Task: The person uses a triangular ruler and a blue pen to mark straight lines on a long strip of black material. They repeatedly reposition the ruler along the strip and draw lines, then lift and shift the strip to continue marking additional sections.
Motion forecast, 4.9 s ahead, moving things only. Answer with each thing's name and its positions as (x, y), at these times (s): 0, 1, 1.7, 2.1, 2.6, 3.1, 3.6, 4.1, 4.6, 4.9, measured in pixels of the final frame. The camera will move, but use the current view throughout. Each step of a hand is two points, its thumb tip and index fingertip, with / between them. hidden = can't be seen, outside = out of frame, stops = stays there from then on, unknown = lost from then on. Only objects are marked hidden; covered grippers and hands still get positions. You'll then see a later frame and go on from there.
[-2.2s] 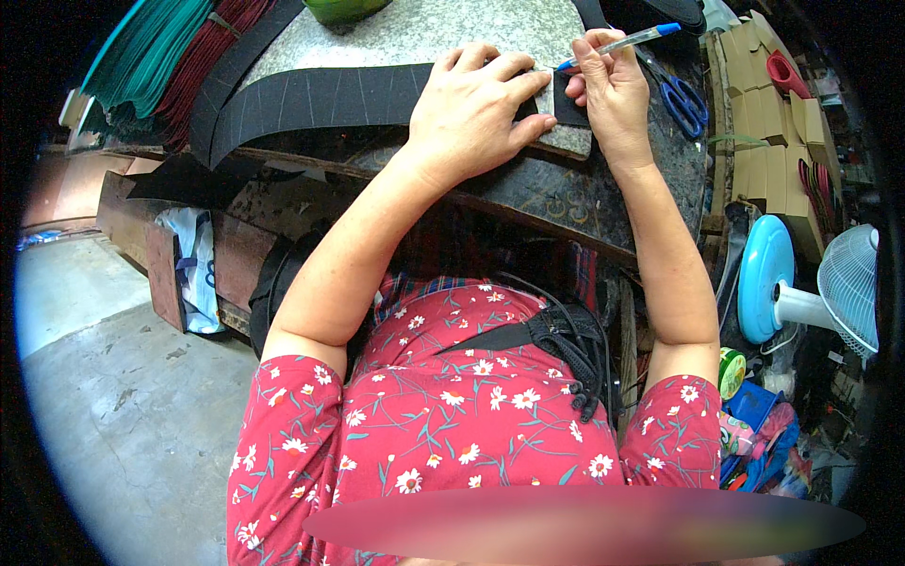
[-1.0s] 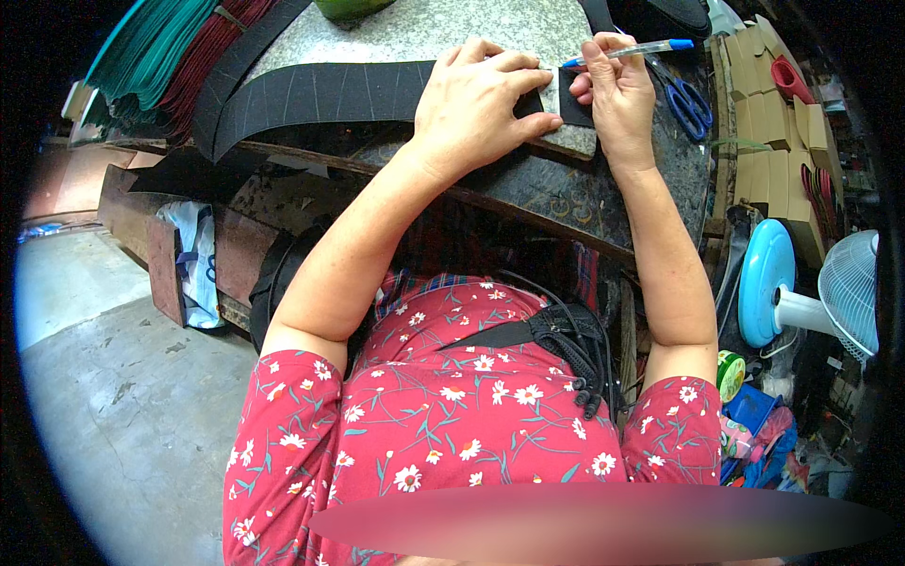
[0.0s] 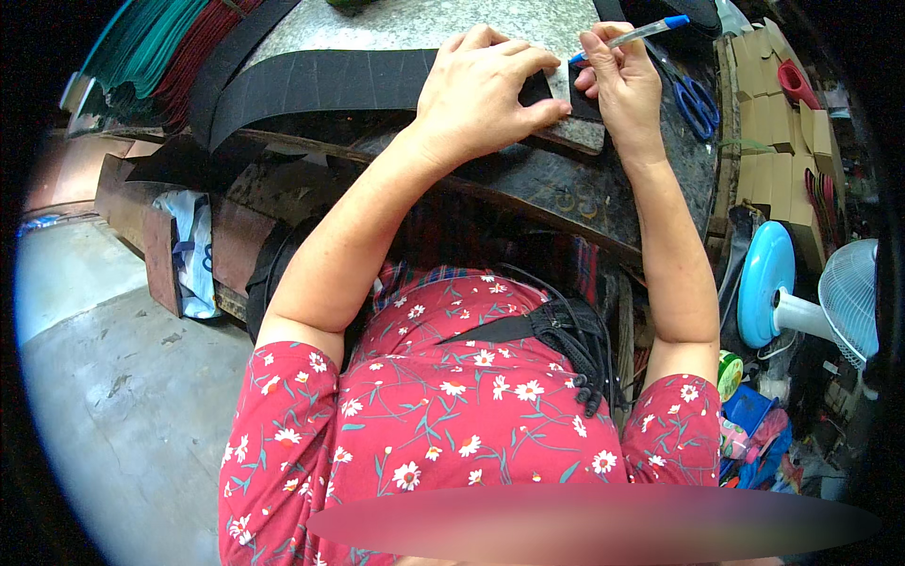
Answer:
blue ballpoint pen: (628, 38) (622, 36) (625, 54) (628, 58) (627, 66) (609, 69) (633, 41) (584, 44) (578, 15) (558, 41)
left hand: (556, 110)/(552, 62) (559, 111)/(545, 73) (559, 112)/(542, 74) (557, 113)/(542, 73) (547, 98)/(546, 72) (554, 113)/(551, 41) (557, 111)/(553, 29) (551, 109)/(541, 23) (556, 111)/(536, 18) (556, 113)/(526, 17)
right hand: (584, 40)/(586, 35) (579, 38)/(579, 34) (589, 67)/(583, 65) (587, 68)/(581, 65) (582, 74)/(576, 72) (563, 74)/(562, 68) (597, 35)/(589, 36) (539, 51)/(537, 38) (576, 40)/(571, 31) (547, 88)/(579, 68)

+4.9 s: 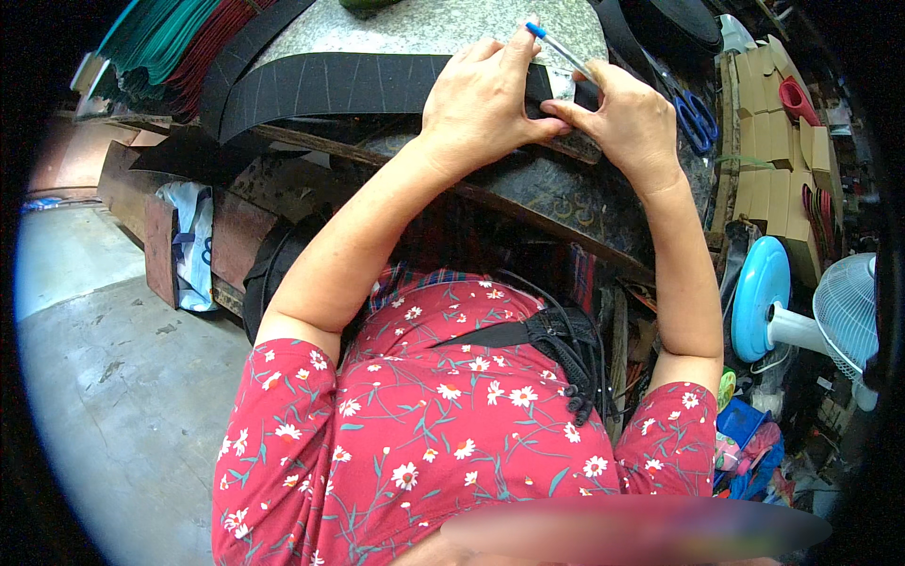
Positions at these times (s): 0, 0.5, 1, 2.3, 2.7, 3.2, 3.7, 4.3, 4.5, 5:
blue ballpoint pen: (564, 54) (559, 122) (568, 118) (587, 128) (588, 121) (611, 105) (663, 80) (637, 43) (631, 40) (629, 42)
small triangular metal ruler: (561, 85) (567, 88) (591, 87) (572, 90) (573, 89) (574, 92) stops
long black material strip: (375, 82) (368, 76) (369, 64) (378, 63) (378, 62) (378, 63) (386, 67) stops
left hand: (559, 123)/(535, 29) (526, 110)/(532, 25) (520, 102)/(520, 23) (518, 105)/(559, 92) (526, 103)/(559, 91) (524, 104)/(557, 91) (552, 109)/(560, 90) (570, 115)/(571, 90) stops
right hand: (551, 98)/(583, 80) (576, 120)/(567, 87) (583, 118)/(586, 102) (583, 122)/(586, 106) (583, 124)/(586, 104) (589, 111)/(589, 94) (627, 94)/(616, 93) (596, 50)/(604, 52) (591, 49)/(598, 51) (586, 51)/(591, 49)

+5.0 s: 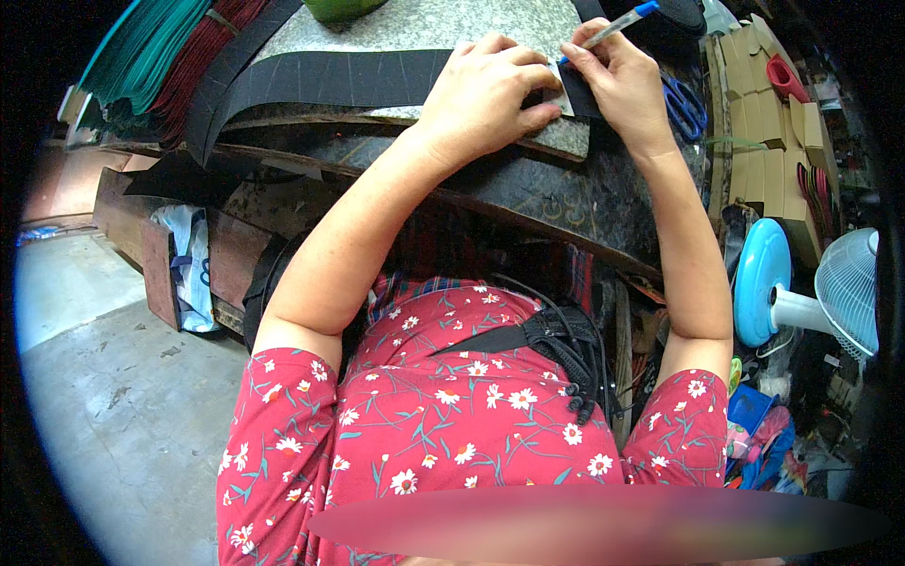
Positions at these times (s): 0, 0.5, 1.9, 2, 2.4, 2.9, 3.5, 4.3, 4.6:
blue ballpoint pen: (608, 33) (591, 28) (631, 54) (619, 55) (606, 55) (620, 39) (633, 34) (649, 14) (722, 36)
long black material strip: (368, 78) (371, 77) (367, 78) (366, 78) (365, 79) (363, 84) (365, 83) (378, 90) (379, 97)
left hand: (550, 113)/(551, 86) (552, 112)/(551, 84) (551, 108)/(550, 34) (550, 108)/(549, 33) (549, 107)/(549, 35) (554, 106)/(552, 38) (550, 108)/(541, 27) (553, 115)/(549, 46) (547, 112)/(550, 45)
right hand: (565, 45)/(571, 43) (558, 47)/(566, 41) (579, 62)/(574, 65) (563, 68)/(561, 68) (552, 72)/(556, 67) (568, 50)/(565, 51) (587, 30)/(584, 35) (641, 15)/(674, 8) (709, 29)/(719, 26)

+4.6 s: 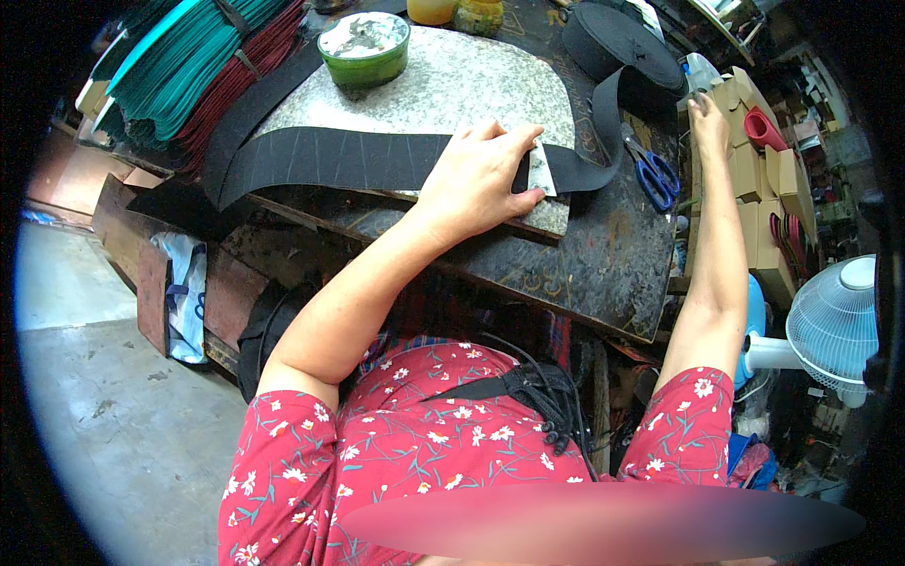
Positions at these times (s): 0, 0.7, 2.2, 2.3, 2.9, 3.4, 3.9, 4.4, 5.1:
blue ballpoint pen: (699, 99) (638, 44) (696, 74) (691, 85) (761, 176) (579, 48) (652, 69) (662, 81) (678, 106)
small triangular metal ruler: (540, 170) (542, 173) (538, 172) (539, 172) (537, 168) (543, 164) (534, 168) (441, 151) (404, 135)
long black material strip: (382, 161) (386, 161) (379, 171) (384, 168) (383, 166) (383, 167) (380, 169) (482, 146) (462, 129)
blue-handled scissors: (645, 161) (645, 161) (645, 161) (645, 161) (740, 169) (581, 77) stops
left hand: (532, 189)/(538, 127) (534, 194)/(537, 139) (529, 194)/(539, 133) (530, 194)/(540, 133) (531, 189)/(538, 129) (541, 190)/(543, 136) (519, 186)/(531, 157) (437, 164)/(430, 153) (399, 149)/(396, 133)
right hand: (687, 94)/(696, 89) (622, 64)/(631, 66) (677, 80)/(681, 77) (672, 96)/(675, 93) (728, 186)/(736, 174) (564, 62)/(591, 57) (651, 81)/(664, 68) (661, 91)/(667, 80) (676, 117)/(683, 107)

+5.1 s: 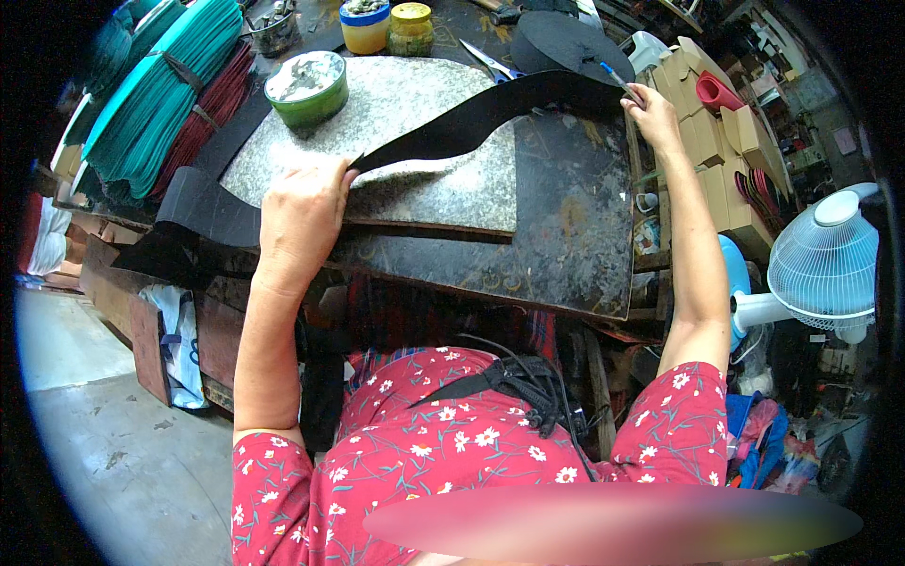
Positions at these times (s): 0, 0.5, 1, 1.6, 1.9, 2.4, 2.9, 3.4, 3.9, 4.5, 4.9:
blue ballpoint pen: (622, 85) (595, 66) (609, 65) (587, 89) (621, 90) (612, 82) (703, 123) (603, 87) (663, 131) (720, 118) (719, 148)
small triangular metal ruler: (352, 163) (397, 176) (430, 179) (441, 189) (442, 192) (447, 145) (414, 146) (447, 157) stops
long black material strip: (410, 147) (433, 163) (444, 173) (454, 183) (457, 182) (452, 156) (439, 139) (463, 136) (479, 125) (647, 109) (680, 131)
left hand: (349, 176)/(345, 162) (388, 190)/(388, 175) (419, 199)/(422, 173) (431, 211)/(434, 184) (423, 213)/(438, 187) (419, 162)/(439, 135) (395, 159)/(407, 137) (429, 171)/(442, 149) (430, 175)/(441, 151) (436, 179)/(446, 157) (437, 177)/(446, 155)
right hand: (622, 96)/(627, 85) (570, 80)/(573, 81) (580, 84)/(584, 77) (593, 94)/(601, 89) (625, 98)/(632, 93) (621, 94)/(622, 81) (698, 133)/(701, 133) (613, 98)/(619, 76) (662, 148)/(669, 125) (709, 135)/(710, 135) (733, 147)/(732, 143)

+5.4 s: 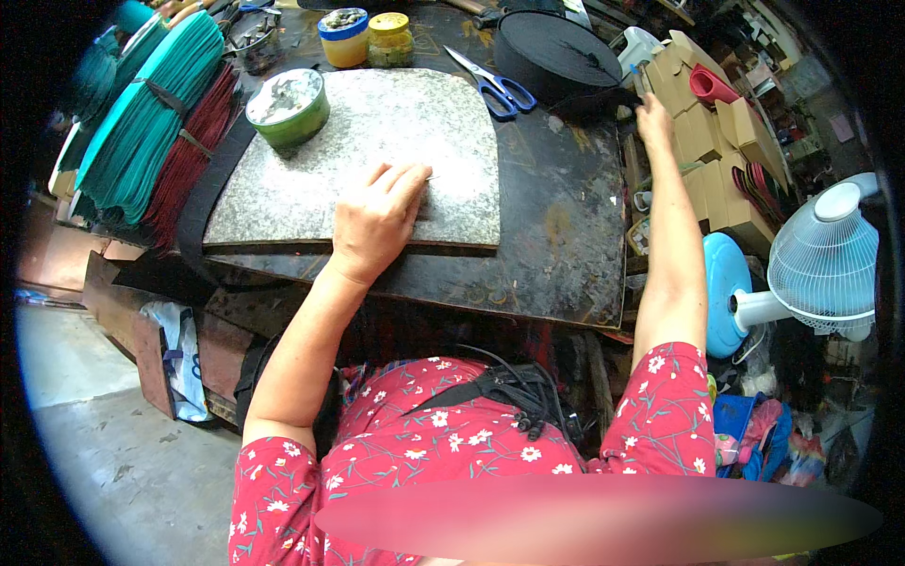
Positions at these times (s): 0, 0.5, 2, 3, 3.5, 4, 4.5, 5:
blue ballpoint pen: (641, 85) (701, 106) (494, 181) (439, 206) (437, 173) (433, 183) (429, 232) (427, 205)
small triangular metal ruler: (427, 175) hidden (274, 200) (346, 168) (384, 178) (382, 187) (382, 183) (408, 172)
long black material strip: (615, 102) (651, 95) (369, 148) (369, 201) (376, 205) (367, 207) (369, 206) (375, 199)
left hand: (419, 189)/(427, 168) (387, 164)/(388, 145) (261, 202)/(261, 191) (336, 174)/(339, 163) (378, 167)/(369, 141) (350, 188)/(348, 165) (353, 187)/(350, 173) (354, 184)/(350, 175)
right hand: (638, 106)/(644, 92) (651, 111)/(665, 112) (532, 160)/(508, 149) (427, 182)/(430, 173) (434, 173)/(431, 165) (432, 177)/(430, 169) (417, 212)/(396, 194) (422, 190)/(432, 178)

